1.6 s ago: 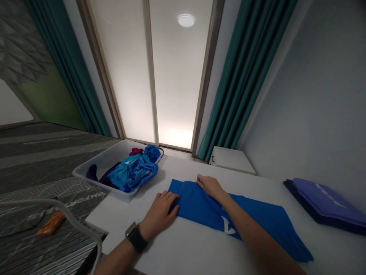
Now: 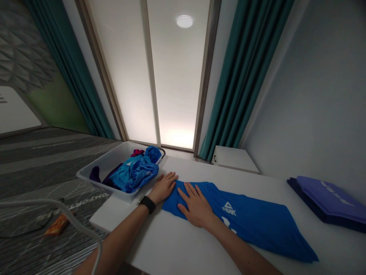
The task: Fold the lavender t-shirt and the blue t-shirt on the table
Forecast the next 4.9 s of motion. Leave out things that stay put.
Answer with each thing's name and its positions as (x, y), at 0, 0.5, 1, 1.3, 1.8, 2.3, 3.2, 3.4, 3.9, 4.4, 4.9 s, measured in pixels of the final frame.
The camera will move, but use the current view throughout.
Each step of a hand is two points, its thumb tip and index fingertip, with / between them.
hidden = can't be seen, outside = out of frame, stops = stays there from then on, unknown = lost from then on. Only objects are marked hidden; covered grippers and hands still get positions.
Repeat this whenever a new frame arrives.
left hand: (174, 183)/(178, 177) (174, 193)/(171, 200) (177, 207)/(173, 211) (175, 205)/(173, 212) (175, 206)/(173, 212) (173, 208)/(173, 209) (166, 202)/(169, 202) (163, 202)/(167, 201) (167, 201)/(172, 197) (194, 201)/(201, 192) (201, 203)/(205, 191)

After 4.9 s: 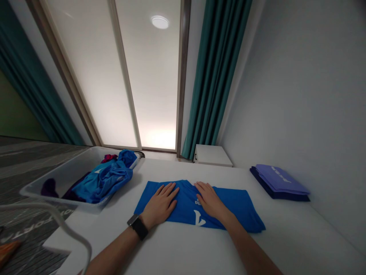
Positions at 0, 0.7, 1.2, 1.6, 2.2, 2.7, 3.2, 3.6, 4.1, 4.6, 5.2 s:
blue t-shirt with white logo: (198, 205) (191, 205) (191, 202) (191, 202) (191, 202) (191, 202) (191, 201) (190, 201) (188, 201) (186, 201) (183, 202)
left hand: (175, 201)/(180, 189) (172, 184)/(172, 179) (171, 179)/(171, 179) (168, 178)/(169, 179) (167, 176)/(170, 177) (190, 201)/(190, 187) (169, 195)/(169, 183) (162, 194)/(164, 182) (173, 196)/(175, 183) (210, 209)/(210, 193) (204, 209)/(205, 193)
right hand: (198, 194)/(193, 185) (212, 188)/(210, 188) (211, 185)/(209, 184) (211, 184)/(210, 182) (212, 183)/(209, 180) (212, 183)/(209, 182) (212, 184)/(209, 183) (212, 184)/(210, 182) (215, 187)/(211, 184) (221, 191)/(217, 187) (218, 189)/(212, 187)

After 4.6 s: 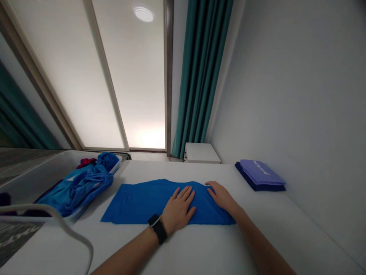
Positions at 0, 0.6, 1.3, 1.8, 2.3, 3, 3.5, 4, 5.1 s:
blue t-shirt with white logo: (173, 202) (170, 204) (166, 203) stops
left hand: (197, 208)/(197, 192) (191, 209)/(192, 193) (206, 190)/(206, 188) (206, 190)/(207, 189) (204, 188)/(207, 188) (208, 190)/(211, 187) (218, 202)/(221, 195) (217, 203)/(222, 194) (215, 188)/(216, 187)
right hand: (209, 189)/(205, 185) (206, 188)/(200, 185) (213, 188)/(208, 185) (216, 198)/(210, 184) (220, 207)/(215, 194) (234, 209)/(227, 205) (230, 225)/(231, 230) (236, 225)/(236, 229) (230, 217)/(232, 225)

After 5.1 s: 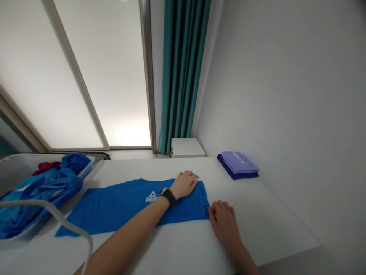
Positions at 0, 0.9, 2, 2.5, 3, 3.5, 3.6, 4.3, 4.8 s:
blue t-shirt with white logo: (148, 203) (148, 203) (147, 203) (147, 203) (150, 205) (156, 205) stops
left hand: (197, 182)/(198, 180) (200, 179)/(198, 180) (199, 194)/(202, 192) (193, 184)/(197, 184) (155, 204)/(164, 191) (135, 216)/(143, 197) (136, 211)/(143, 194) (116, 191)/(119, 190) (118, 189)/(123, 184)
right hand: (210, 207)/(212, 215) (212, 207)/(211, 213) (208, 208)/(207, 215) (208, 206)/(207, 209) (171, 202)/(171, 188) (173, 202)/(172, 186) (175, 199)/(173, 185) (203, 185)/(199, 183) (194, 186)/(192, 181)

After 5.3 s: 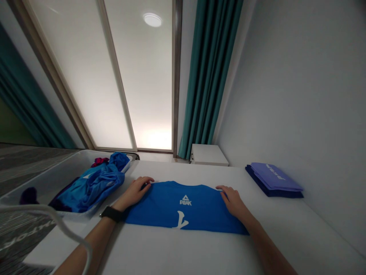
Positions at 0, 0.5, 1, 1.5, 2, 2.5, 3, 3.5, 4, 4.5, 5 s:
left hand: (151, 184)/(153, 184) (153, 186)/(156, 185) (147, 191)/(149, 190) (151, 184)/(148, 190) (146, 184)/(144, 190) (150, 182)/(148, 186) (180, 187)/(177, 190) (164, 184)/(160, 190) (152, 184)/(148, 191) (149, 182)/(147, 187) (144, 184)/(143, 189)
right hand: (222, 192)/(216, 190) (219, 195)/(211, 190) (226, 199)/(221, 197) (218, 190)/(220, 197) (219, 190)/(221, 197) (218, 190)/(218, 194) (196, 189)/(197, 192) (196, 186)/(199, 193) (212, 187)/(216, 196) stops

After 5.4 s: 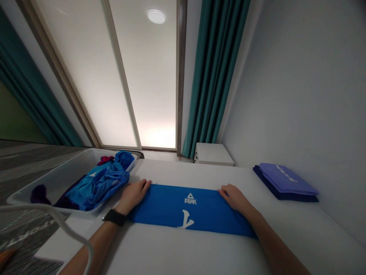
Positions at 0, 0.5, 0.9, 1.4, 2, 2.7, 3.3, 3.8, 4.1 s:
left hand: (150, 182)/(146, 190) (148, 182)/(145, 187) (182, 199)/(185, 186) (190, 208)/(193, 192) (165, 201)/(168, 185) (174, 217)/(180, 196) (149, 190)/(153, 182) (148, 185)/(149, 187) (148, 184)/(148, 186)
right hand: (218, 189)/(223, 197) (219, 188)/(222, 194) (200, 198)/(198, 187) (191, 209)/(194, 193) (210, 205)/(212, 190) (211, 204)/(214, 190) stops

